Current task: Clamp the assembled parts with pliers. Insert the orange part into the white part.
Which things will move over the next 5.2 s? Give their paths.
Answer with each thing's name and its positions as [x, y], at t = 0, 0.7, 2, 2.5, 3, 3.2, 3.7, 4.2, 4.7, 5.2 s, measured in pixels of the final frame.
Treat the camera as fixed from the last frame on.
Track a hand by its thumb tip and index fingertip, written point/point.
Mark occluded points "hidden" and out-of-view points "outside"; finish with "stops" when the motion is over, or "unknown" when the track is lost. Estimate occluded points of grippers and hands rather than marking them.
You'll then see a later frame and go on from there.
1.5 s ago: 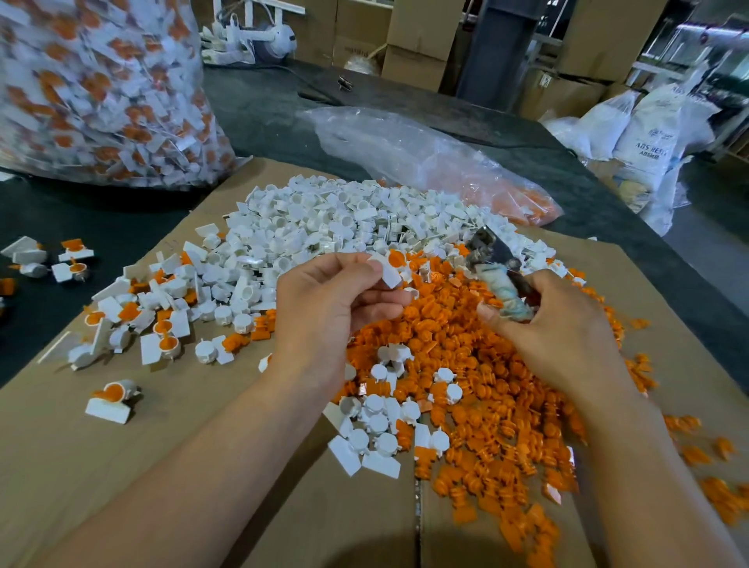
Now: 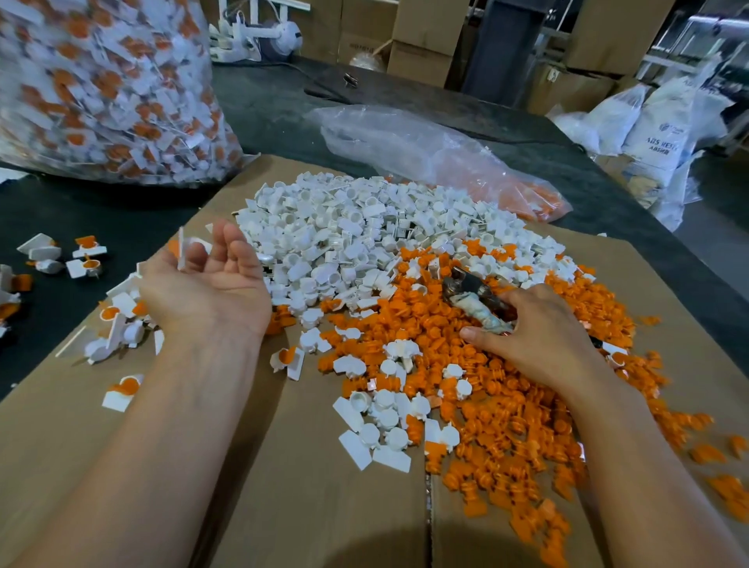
cloth-wrapped pliers: [482, 309] [485, 310] [580, 336] stops
assembled white and orange plastic piece: [181, 247] [112, 239] stops
white plastic part: hidden hidden [371, 288] [372, 289] [389, 279] [400, 281] [414, 291] [423, 297] stops
orange plastic part: hidden hidden hidden hidden [441, 279] [440, 281] [426, 297] [432, 304] [425, 307] [420, 306]
left hand: [186, 248]/[202, 240] [324, 288]/[340, 271] [377, 285]/[380, 269] [383, 297]/[379, 278] [396, 291]/[398, 270] [410, 304]/[413, 290] [417, 324]/[418, 305] [429, 323]/[428, 304] [426, 321]/[432, 315] [413, 312]/[440, 303]
right hand: [455, 326]/[492, 283] [454, 326]/[492, 279] [419, 308]/[419, 279] [368, 307]/[379, 287] [435, 278]/[440, 278] [433, 280]/[440, 273] [425, 293]/[420, 293] [436, 300]/[429, 302] [428, 306]/[424, 306] [434, 295]/[429, 301]

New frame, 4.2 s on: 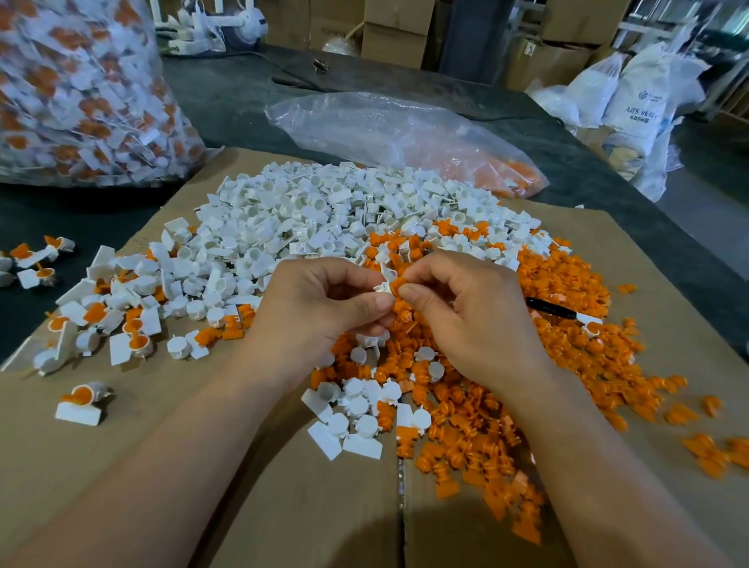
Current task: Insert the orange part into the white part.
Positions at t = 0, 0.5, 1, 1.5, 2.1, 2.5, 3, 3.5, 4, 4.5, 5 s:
white plastic part: [385, 280] [384, 277] [383, 276] [387, 288] [375, 303] [374, 288] [372, 286] [373, 280] [374, 279] [377, 283] [370, 285]
orange plastic part: [397, 286] [389, 290] [382, 289] [387, 301] [388, 307] [389, 294] stops
left hand: [391, 305]/[391, 287] [388, 304]/[394, 297] [379, 297]/[402, 285] [385, 298]/[389, 295] [385, 322]/[392, 303] [387, 310]/[385, 298] [386, 307]/[385, 293] [386, 298]/[381, 289] [386, 300]/[381, 290] [390, 304]/[384, 293] [382, 310]/[376, 297]
right hand: [399, 282]/[395, 285] [391, 288]/[388, 289] [395, 276]/[390, 283] [395, 290]/[384, 285] [389, 301]/[373, 281] [383, 302]/[377, 266] [386, 295]/[378, 260] [380, 297]/[393, 230] [379, 298]/[379, 248] [377, 304]/[372, 261] [384, 301]/[378, 251]

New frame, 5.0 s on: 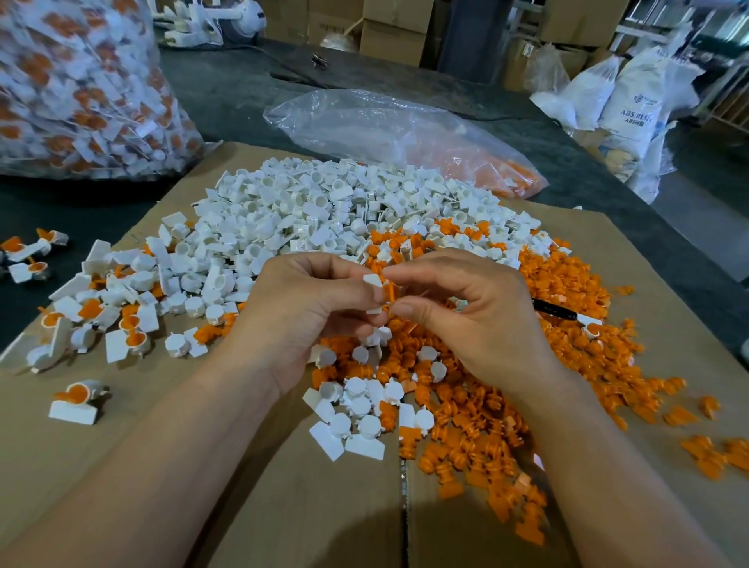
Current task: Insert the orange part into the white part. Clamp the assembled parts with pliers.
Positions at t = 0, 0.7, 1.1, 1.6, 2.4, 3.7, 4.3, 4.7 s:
cloth-wrapped pliers: [548, 308] [548, 308] [464, 300] [466, 300] [490, 228] [416, 269] [414, 273] [404, 273]
white plastic part: [374, 283] [375, 285] [371, 280] [371, 279] [364, 257] [338, 225] [334, 228] [328, 231]
orange plastic part: [390, 290] [388, 292] [384, 286] [384, 286] [378, 263] [353, 225] [348, 225] [344, 228]
left hand: [387, 309]/[380, 295] [386, 308]/[376, 291] [380, 300]/[370, 286] [381, 297]/[368, 281] [377, 274]/[365, 261] [354, 234]/[342, 223] [350, 235]/[344, 227] [341, 236]/[339, 234]
right hand: [388, 299]/[383, 248] [390, 293]/[386, 247] [454, 269]/[454, 227] [463, 356]/[483, 269] [502, 283]/[490, 234] [408, 290]/[412, 250] [404, 296]/[416, 283] [391, 304]/[405, 295]

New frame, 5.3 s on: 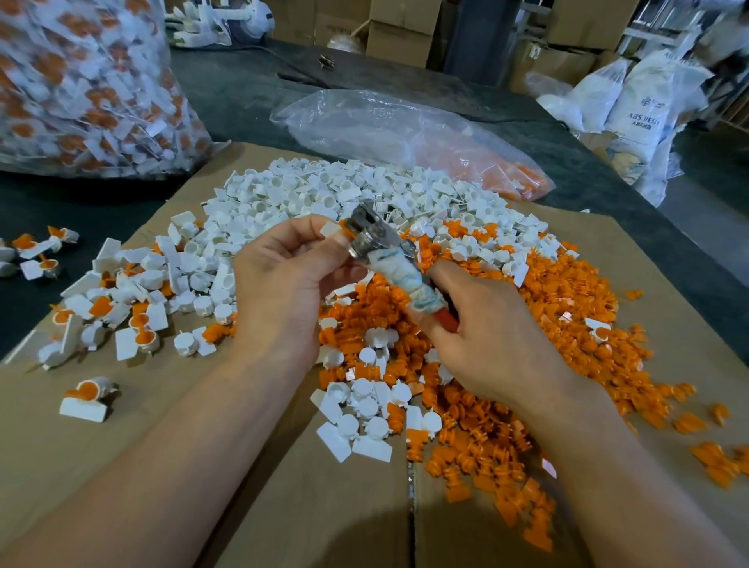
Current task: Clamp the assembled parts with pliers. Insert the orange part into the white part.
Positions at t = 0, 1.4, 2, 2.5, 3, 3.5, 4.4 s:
cloth-wrapped pliers: [406, 278] [484, 272] [484, 278] [468, 292] [578, 315] stops
white plastic part: [332, 230] hidden [177, 245] stops
orange plastic part: [348, 230] hidden [179, 249] stops
white plastic part: hidden hidden hidden [324, 278] hidden hidden [405, 273]
orange plastic part: hidden hidden hidden hidden hidden [405, 287] [431, 270]
left hand: [349, 236]/[346, 232] [212, 218]/[219, 221] [309, 282]/[313, 275] [317, 265]/[323, 261] [401, 293]/[414, 282] [408, 295]/[415, 275] [398, 280]/[414, 276]
right hand: [398, 307]/[415, 299] [467, 298]/[508, 258] [461, 304]/[502, 253] [458, 306]/[488, 256] [427, 287]/[429, 252] [405, 285]/[406, 283] [421, 275]/[423, 260]

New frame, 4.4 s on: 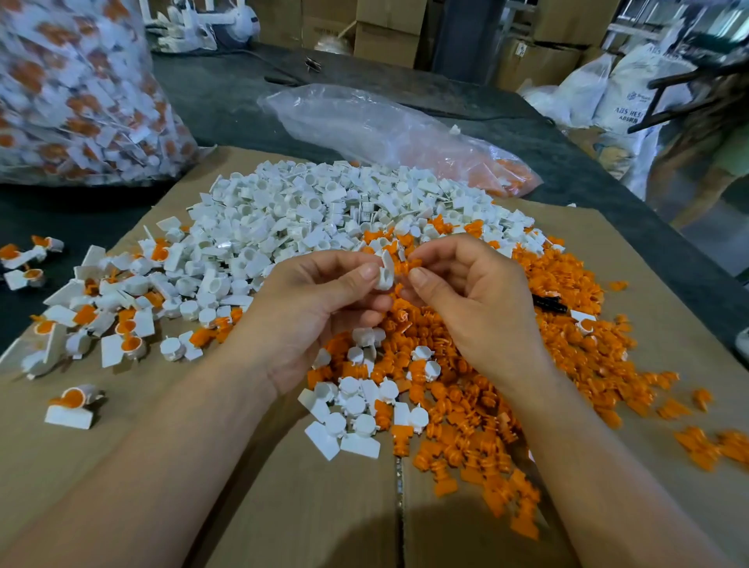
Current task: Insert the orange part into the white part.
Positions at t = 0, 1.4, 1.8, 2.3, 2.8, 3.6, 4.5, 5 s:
white plastic part: [385, 271] [384, 285] [385, 271] [386, 276] [379, 274] [375, 290] [380, 277] [376, 278]
orange plastic part: [411, 267] [388, 294] [396, 275] [403, 278] [397, 285] [391, 297] [394, 286] [391, 287]
left hand: [378, 278]/[394, 273] [384, 279]/[385, 285] [387, 289]/[390, 258] [395, 311]/[402, 265] [389, 291]/[398, 272] [393, 309]/[379, 307] [391, 296]/[389, 296] [390, 300]/[388, 298]
right hand: [402, 272]/[403, 257] [389, 290]/[381, 277] [392, 280]/[391, 243] [388, 290]/[397, 252] [381, 294]/[390, 259] [377, 307]/[379, 267] [378, 306]/[396, 244] [384, 299]/[384, 254]

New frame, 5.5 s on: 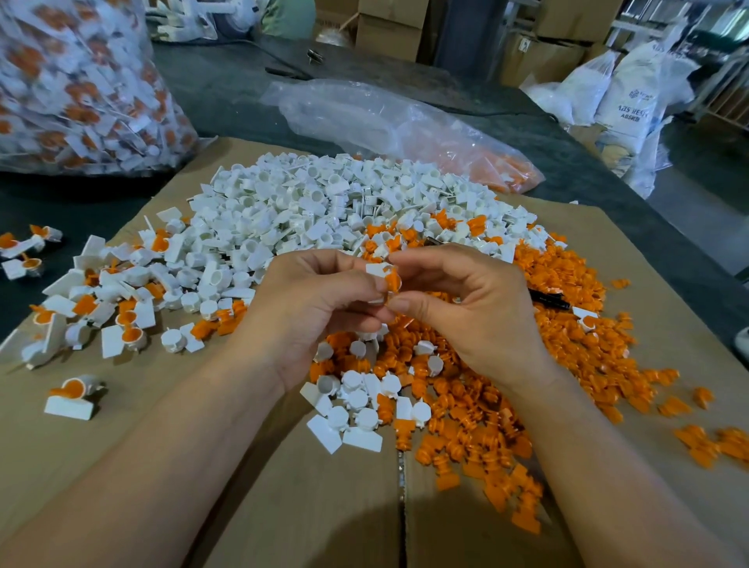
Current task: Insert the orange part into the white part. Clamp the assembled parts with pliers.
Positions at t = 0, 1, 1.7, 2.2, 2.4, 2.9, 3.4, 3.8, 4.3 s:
cloth-wrapped pliers: [544, 300] [449, 282] [462, 290] [478, 241] [518, 212] [448, 252] [423, 266] [425, 268] [419, 272]
white plastic part: [379, 272] [377, 273] [378, 273] [371, 263] [364, 247] [346, 220] stops
orange plastic part: [393, 280] [390, 282] [390, 280] [384, 269] [380, 252] [363, 219] [361, 213] [361, 216] [357, 219]
left hand: [394, 296]/[387, 293] [387, 286]/[374, 284] [386, 287]/[371, 285] [380, 276]/[365, 273] [376, 258]/[361, 258] [362, 224]/[350, 228] [362, 223]/[350, 225] [363, 226]/[355, 225] [359, 228]/[348, 227]
right hand: [385, 297]/[391, 238] [428, 262]/[432, 239] [456, 323]/[487, 260] [490, 279]/[495, 262] [500, 249]/[502, 253] [427, 278]/[440, 263] [404, 291]/[414, 272] [410, 296]/[427, 295] [400, 305]/[429, 308]

